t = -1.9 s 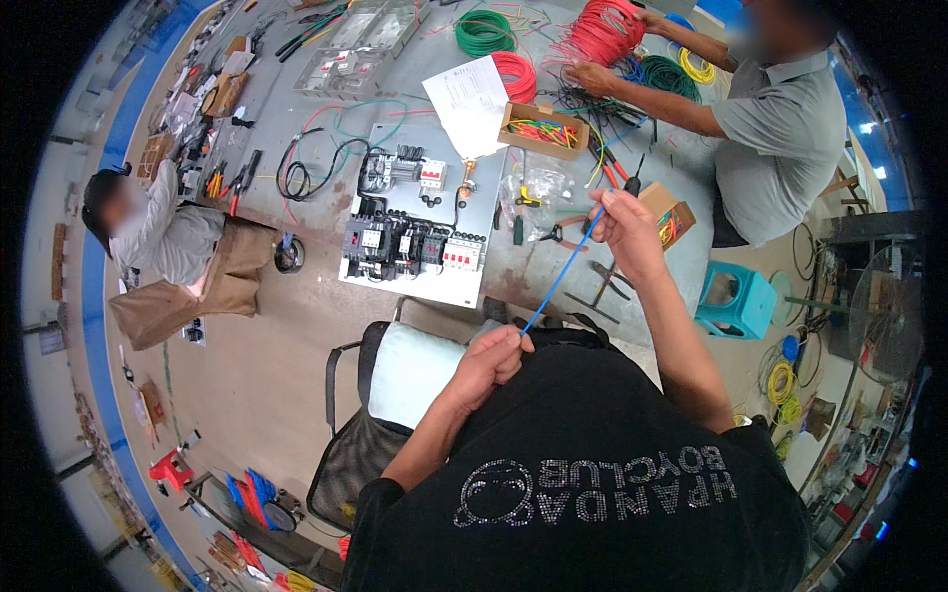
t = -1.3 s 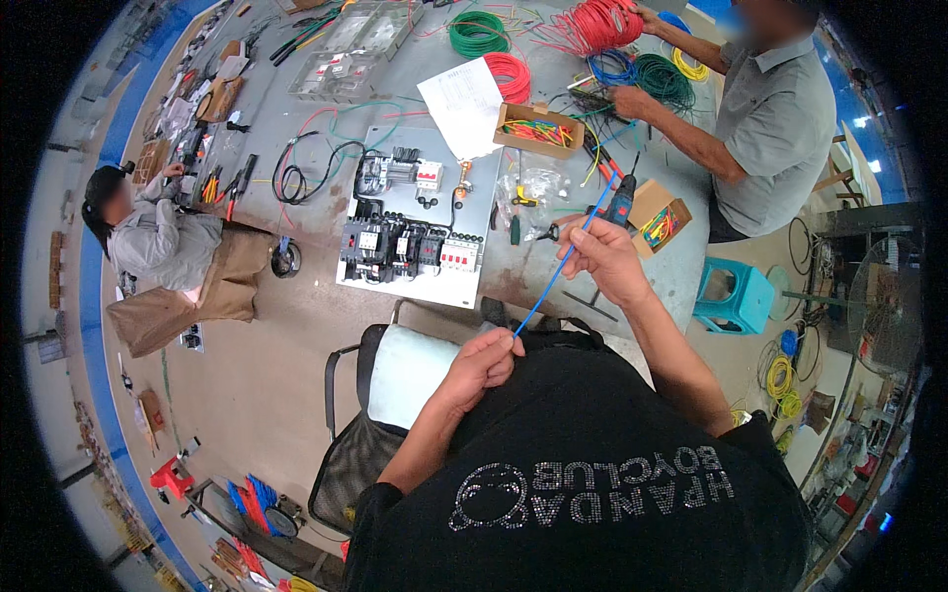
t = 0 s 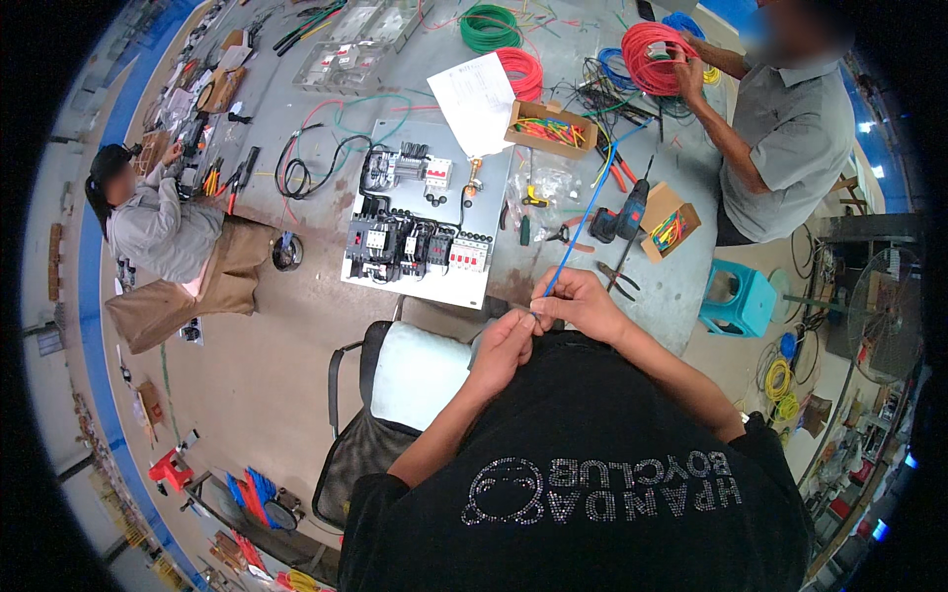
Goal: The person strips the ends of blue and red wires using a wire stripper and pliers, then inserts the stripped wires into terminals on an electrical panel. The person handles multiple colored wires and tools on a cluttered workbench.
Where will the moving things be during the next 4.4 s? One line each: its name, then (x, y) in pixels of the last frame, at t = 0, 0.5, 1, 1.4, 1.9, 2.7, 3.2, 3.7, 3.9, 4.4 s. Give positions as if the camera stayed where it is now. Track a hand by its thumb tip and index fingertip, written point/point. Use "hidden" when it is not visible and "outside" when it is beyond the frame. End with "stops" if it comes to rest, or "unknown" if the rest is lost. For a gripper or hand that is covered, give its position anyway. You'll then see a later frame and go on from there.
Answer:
blue wire piece: (579, 231) (587, 234) (576, 253) (576, 250) (568, 271) (467, 321) (437, 352) (433, 338) (437, 317) (455, 250)
left hand: (529, 317)/(537, 333) (530, 325)/(540, 326) (528, 336)/(537, 343) (528, 334)/(537, 343) (509, 350)/(515, 359) (464, 336)/(476, 333) (436, 356)/(445, 354) (433, 331)/(441, 332) (435, 321)/(445, 318) (453, 256)/(464, 262)
right hand: (538, 304)/(537, 301) (547, 294)/(538, 289) (564, 272)/(553, 265) (569, 263)/(558, 261) (599, 224)/(590, 222) (501, 264)/(499, 273) (519, 257)/(525, 248) (572, 257)/(576, 247) (561, 256)/(567, 247) (537, 256)/(550, 265)

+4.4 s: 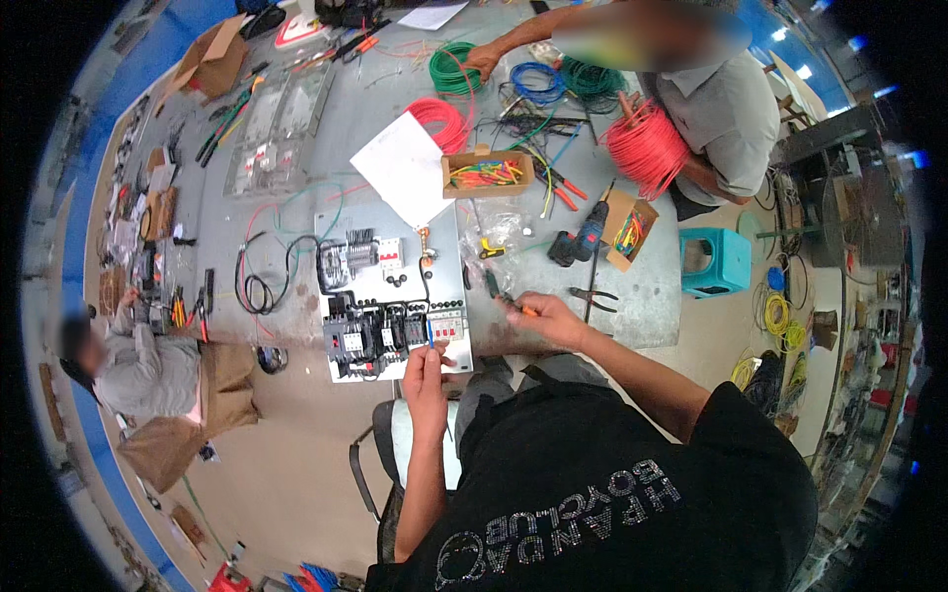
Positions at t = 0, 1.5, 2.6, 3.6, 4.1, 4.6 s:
blue wire piece: (431, 343) (531, 326) (490, 331) (493, 327) stops
orange-handled wire stripper: (512, 303) (594, 345) (552, 356) (555, 348) stops
left hand: (431, 351)/(443, 352) (531, 343)/(534, 326) (491, 355)/(489, 339) (492, 344)/(496, 332) stops
right hand: (510, 319)/(525, 321) (557, 366)/(528, 304) (542, 351)/(500, 307) (540, 347)/(503, 302) stops

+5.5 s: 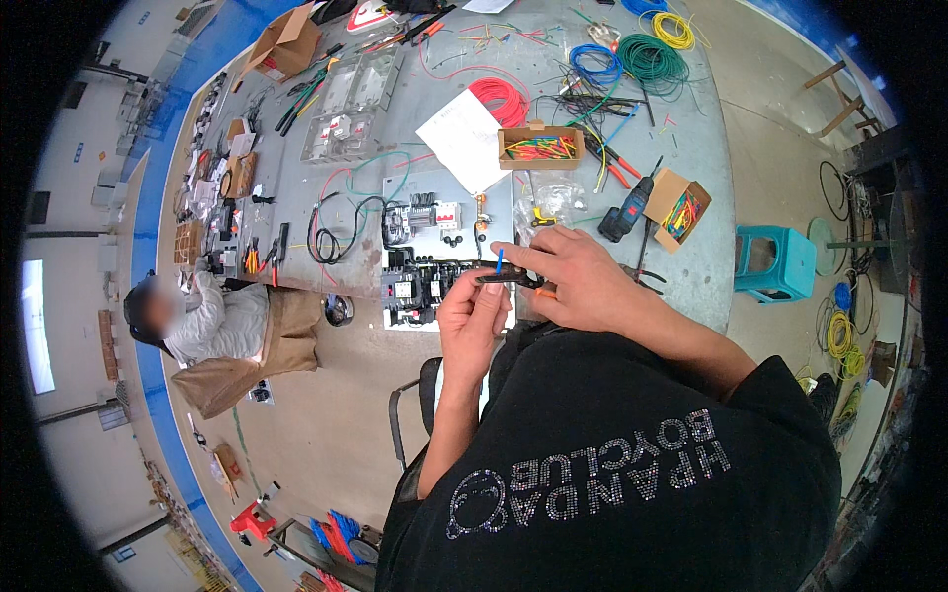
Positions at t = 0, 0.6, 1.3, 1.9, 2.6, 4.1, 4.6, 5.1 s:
blue wire piece: (499, 266) (498, 266) (503, 263) (505, 263) (520, 274) (520, 317) (539, 292) (537, 295)
orange-handled wire stripper: (530, 280) (530, 280) (535, 279) (537, 279) (545, 265) (717, 232) (572, 297) (570, 299)
left hand: (495, 280)/(503, 275) (492, 282)/(504, 277) (496, 280)/(506, 286) (500, 279)/(507, 287) (514, 287)/(523, 295) (522, 287)/(533, 284) (544, 298)/(545, 288) (539, 302)/(542, 291)
right hand: (534, 293)/(504, 246) (533, 293)/(504, 248) (546, 290)/(512, 253) (547, 292)/(514, 252) (560, 264)/(543, 242) (740, 213)/(719, 205) (574, 312)/(561, 272) (572, 315)/(561, 270)

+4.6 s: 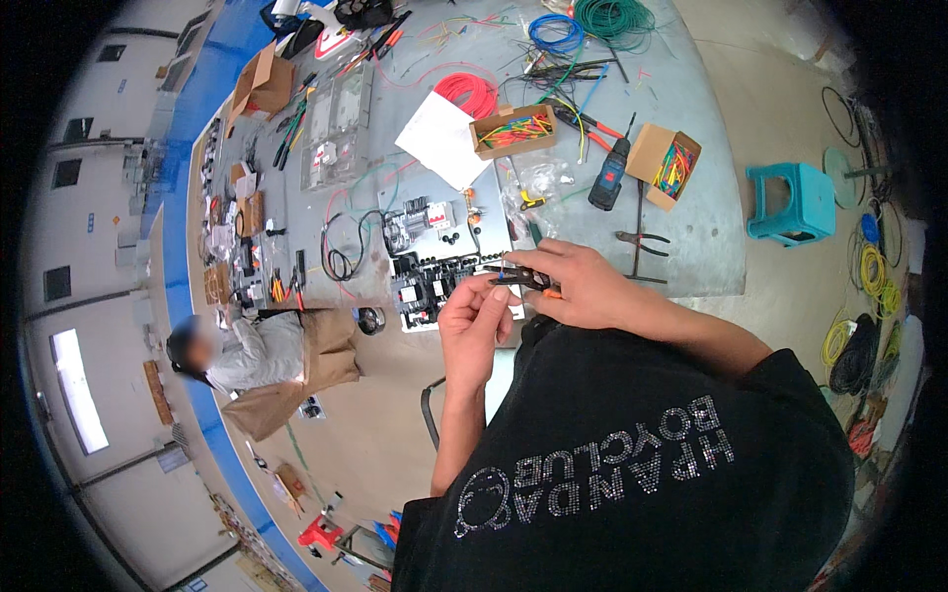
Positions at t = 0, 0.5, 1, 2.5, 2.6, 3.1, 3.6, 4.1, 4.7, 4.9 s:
blue wire piece: (495, 284) (495, 287) (494, 285) (491, 314) (489, 308) (466, 320) (442, 348) (432, 350) (422, 287) (429, 280)
orange-handled wire stripper: (538, 281) (536, 284) (529, 284) (656, 128) (693, 103) (594, 273) (578, 227) stops
red and black needle-nose pliers: (512, 231) (512, 231) (512, 231) (512, 231) (512, 231) (512, 231) (512, 231) (514, 225) (467, 216) (465, 242)
left hand: (500, 289)/(501, 278) (498, 293)/(500, 282) (490, 294)/(497, 281) (493, 318)/(497, 310) (487, 319)/(491, 305) (467, 324)/(473, 319) (438, 348)/(446, 350) (431, 355)/(436, 347) (419, 294)/(426, 285) (426, 284)/(430, 273)
right hand: (538, 297)/(517, 259) (537, 300)/(516, 258) (529, 299)/(507, 255) (644, 120)/(637, 110) (671, 105)/(667, 90) (590, 279)/(599, 273) (522, 248)/(529, 246) (524, 237)/(534, 236) (522, 238)/(517, 240) (509, 268)/(520, 267)

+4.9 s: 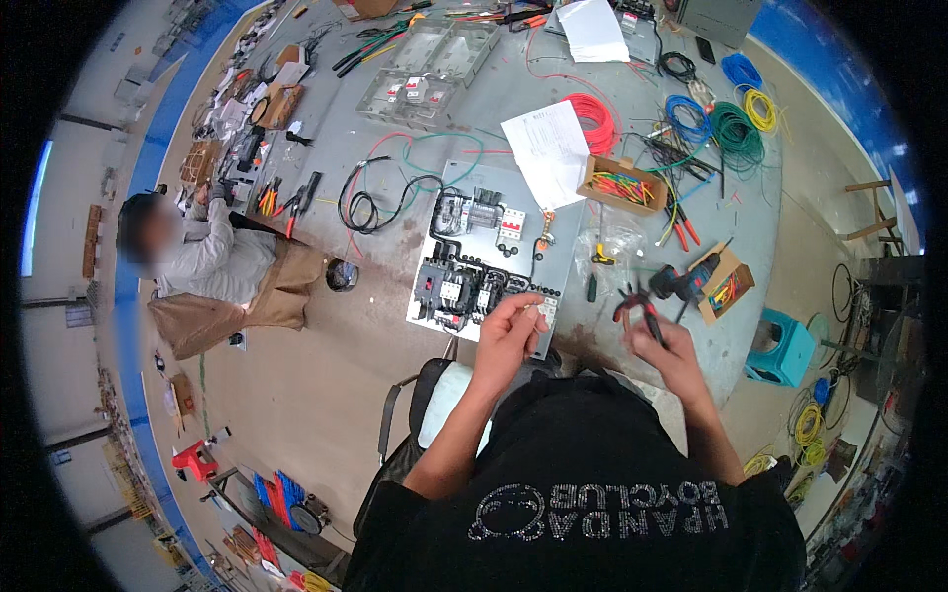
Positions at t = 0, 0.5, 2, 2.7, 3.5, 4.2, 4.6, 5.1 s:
blue wire piece: (538, 306) (622, 353) (641, 380) (635, 384) (645, 422) (651, 435) (650, 437) (650, 429)
red and black needle-nose pliers: (644, 309) (698, 384) (699, 414) (688, 417) (706, 464) (705, 461) (707, 459) (698, 440)
left hand: (534, 311)/(541, 300) (615, 358)/(623, 347) (642, 386)/(640, 380) (635, 393)/(633, 387) (642, 431)/(638, 421) (648, 444)/(649, 432) (649, 444)/(650, 433) (649, 432)/(646, 429)
right hand: (636, 339)/(635, 339) (675, 394)/(659, 393) (664, 399)/(677, 386) (656, 408)/(666, 395) (660, 470)/(663, 452) (658, 456)/(638, 432) (658, 452)/(640, 429) (652, 424)/(657, 408)

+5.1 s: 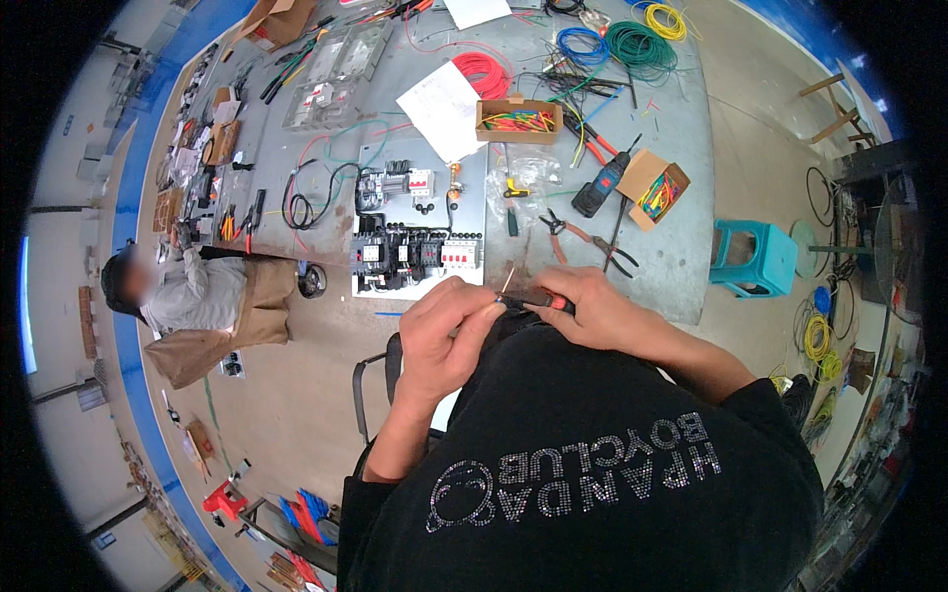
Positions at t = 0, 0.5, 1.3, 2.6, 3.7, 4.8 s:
blue wire piece: (496, 302) (496, 295) (464, 266) (466, 291) (379, 300) (384, 288)
red and black needle-nose pliers: (545, 297) (542, 295) (566, 281) (528, 345) (556, 300) (558, 322)
left hand: (498, 306)/(491, 302) (494, 301)/(489, 291) (458, 276)/(465, 255) (469, 303)/(468, 284) (496, 288)/(499, 254) (497, 309)/(503, 278)
right hand: (534, 313)/(539, 296) (531, 313)/(520, 289) (559, 309)/(526, 315) (538, 363)/(555, 404) (532, 309)/(541, 285) (541, 354)/(544, 357)

